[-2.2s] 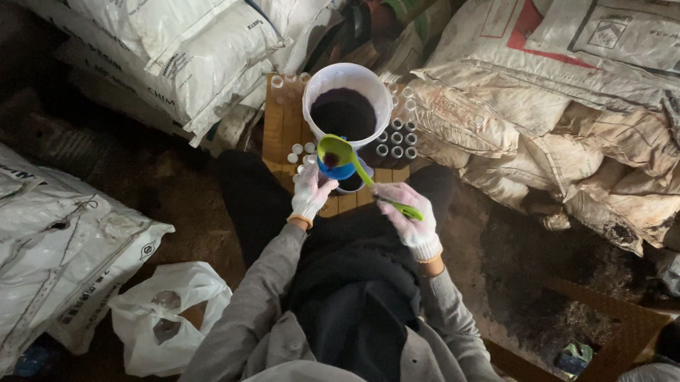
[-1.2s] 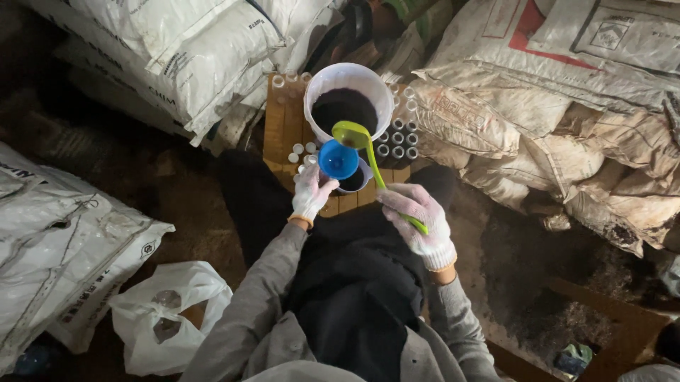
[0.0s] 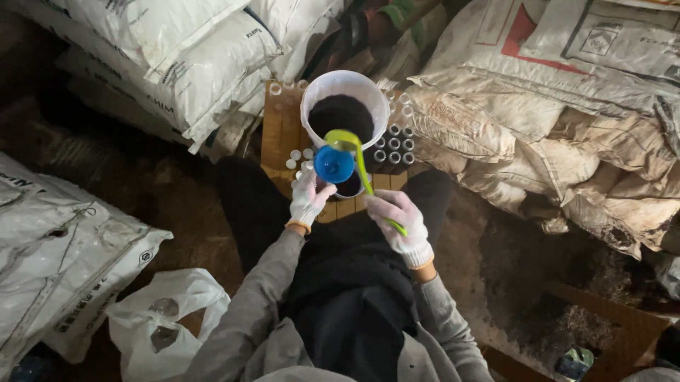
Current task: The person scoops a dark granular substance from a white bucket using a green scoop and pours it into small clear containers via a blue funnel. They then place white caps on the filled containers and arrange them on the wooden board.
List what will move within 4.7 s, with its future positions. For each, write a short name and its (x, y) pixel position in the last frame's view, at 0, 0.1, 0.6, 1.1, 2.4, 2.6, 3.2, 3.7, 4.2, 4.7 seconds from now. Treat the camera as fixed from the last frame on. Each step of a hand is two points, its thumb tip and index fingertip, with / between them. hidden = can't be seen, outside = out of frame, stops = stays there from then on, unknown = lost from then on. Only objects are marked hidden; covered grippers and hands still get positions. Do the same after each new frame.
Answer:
green plastic scoop: (362, 172) (361, 175) (379, 186) (366, 188) (374, 186) (393, 183) (387, 167) (372, 178) (363, 163) (367, 168)
right hand: (370, 214)/(366, 200) (370, 211)/(367, 200) (396, 187)/(397, 182) (382, 183)/(380, 180) (394, 184)/(393, 182) (419, 181)/(415, 180) (407, 185)/(407, 173) (394, 202)/(387, 192) (379, 195)/(372, 179) (386, 214)/(378, 197)

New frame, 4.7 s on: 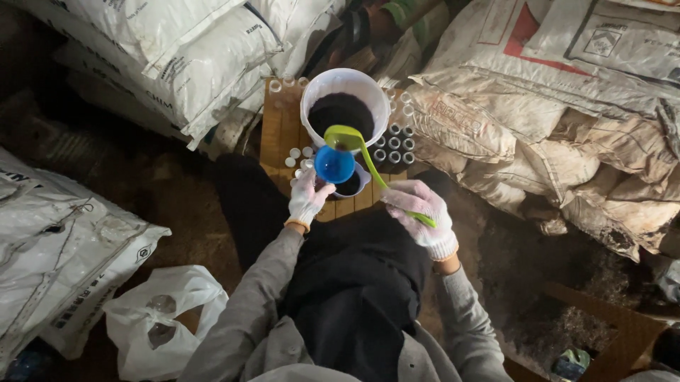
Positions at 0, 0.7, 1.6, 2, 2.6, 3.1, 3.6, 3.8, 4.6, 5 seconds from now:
green plastic scoop: (371, 168) (412, 172) (356, 189) (367, 189) (364, 187) (353, 192) (366, 188) (366, 188) (357, 190) (368, 192)
right hand: (389, 215)/(381, 197) (438, 181)/(434, 174) (349, 207)/(350, 195) (378, 184)/(372, 182) (363, 215)/(360, 202) (348, 212)/(346, 203) (385, 186)/(379, 183) (382, 189)/(377, 183) (349, 213)/(348, 205) (359, 195)/(357, 188)

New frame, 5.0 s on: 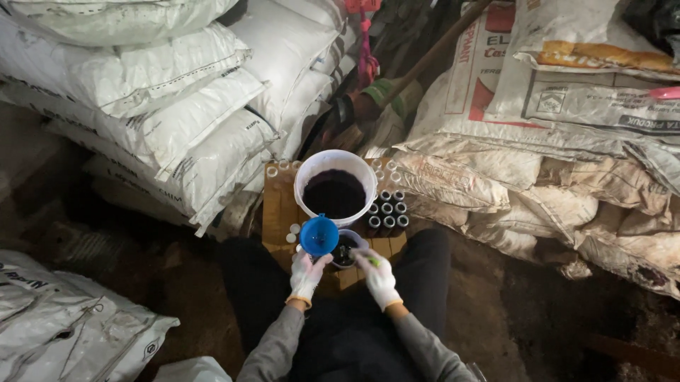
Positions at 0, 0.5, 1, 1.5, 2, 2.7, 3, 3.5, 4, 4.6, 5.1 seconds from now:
blue funnel: (319, 237) (316, 235) (315, 235) (317, 237) (312, 239) (311, 238) (311, 238) (310, 237) (309, 235) (308, 233) (305, 229)
right hand: (354, 257)/(352, 251) (385, 252)/(380, 245) (371, 270)/(365, 260) (359, 275)/(354, 265) (375, 258)/(366, 253) (352, 283)/(348, 272) (350, 275)/(349, 267) (364, 267)/(360, 260) (352, 282)/(348, 270) (352, 266)/(349, 259) (373, 252)/(367, 248)

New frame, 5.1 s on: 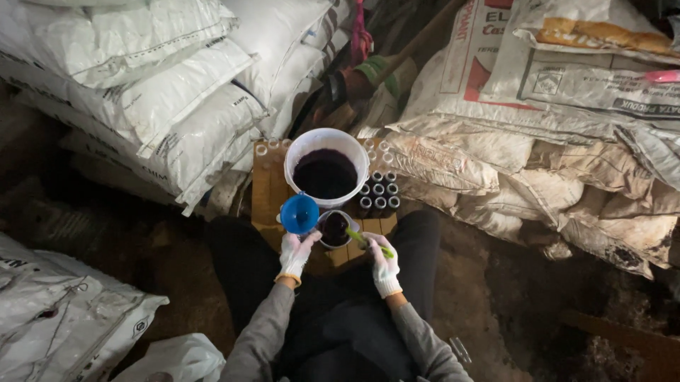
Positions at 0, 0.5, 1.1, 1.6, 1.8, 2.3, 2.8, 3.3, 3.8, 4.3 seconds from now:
green plastic scoop: (358, 237) (344, 236) (345, 237) (358, 239) (348, 238) (346, 235) (345, 237) (372, 232) (376, 219) (357, 228)
blue funnel: (300, 213) (300, 214) (302, 213) (302, 214) (302, 211) (303, 211) (309, 213) (316, 213) stops
left hand: (320, 232)/(312, 231) (320, 231)/(312, 231) (321, 231)/(313, 233) (322, 231)/(314, 231) (321, 231)/(314, 230) (320, 229)/(312, 227) (322, 231)/(310, 227) (322, 230)/(310, 219) stops
right hand: (368, 239)/(362, 235) (345, 262)/(339, 250) (342, 254)/(340, 244) (364, 238)/(358, 233) (353, 251)/(348, 243) (348, 263)/(343, 250) (346, 257)/(342, 247) (395, 233)/(388, 231) (403, 234)/(394, 227) (376, 258)/(367, 246)

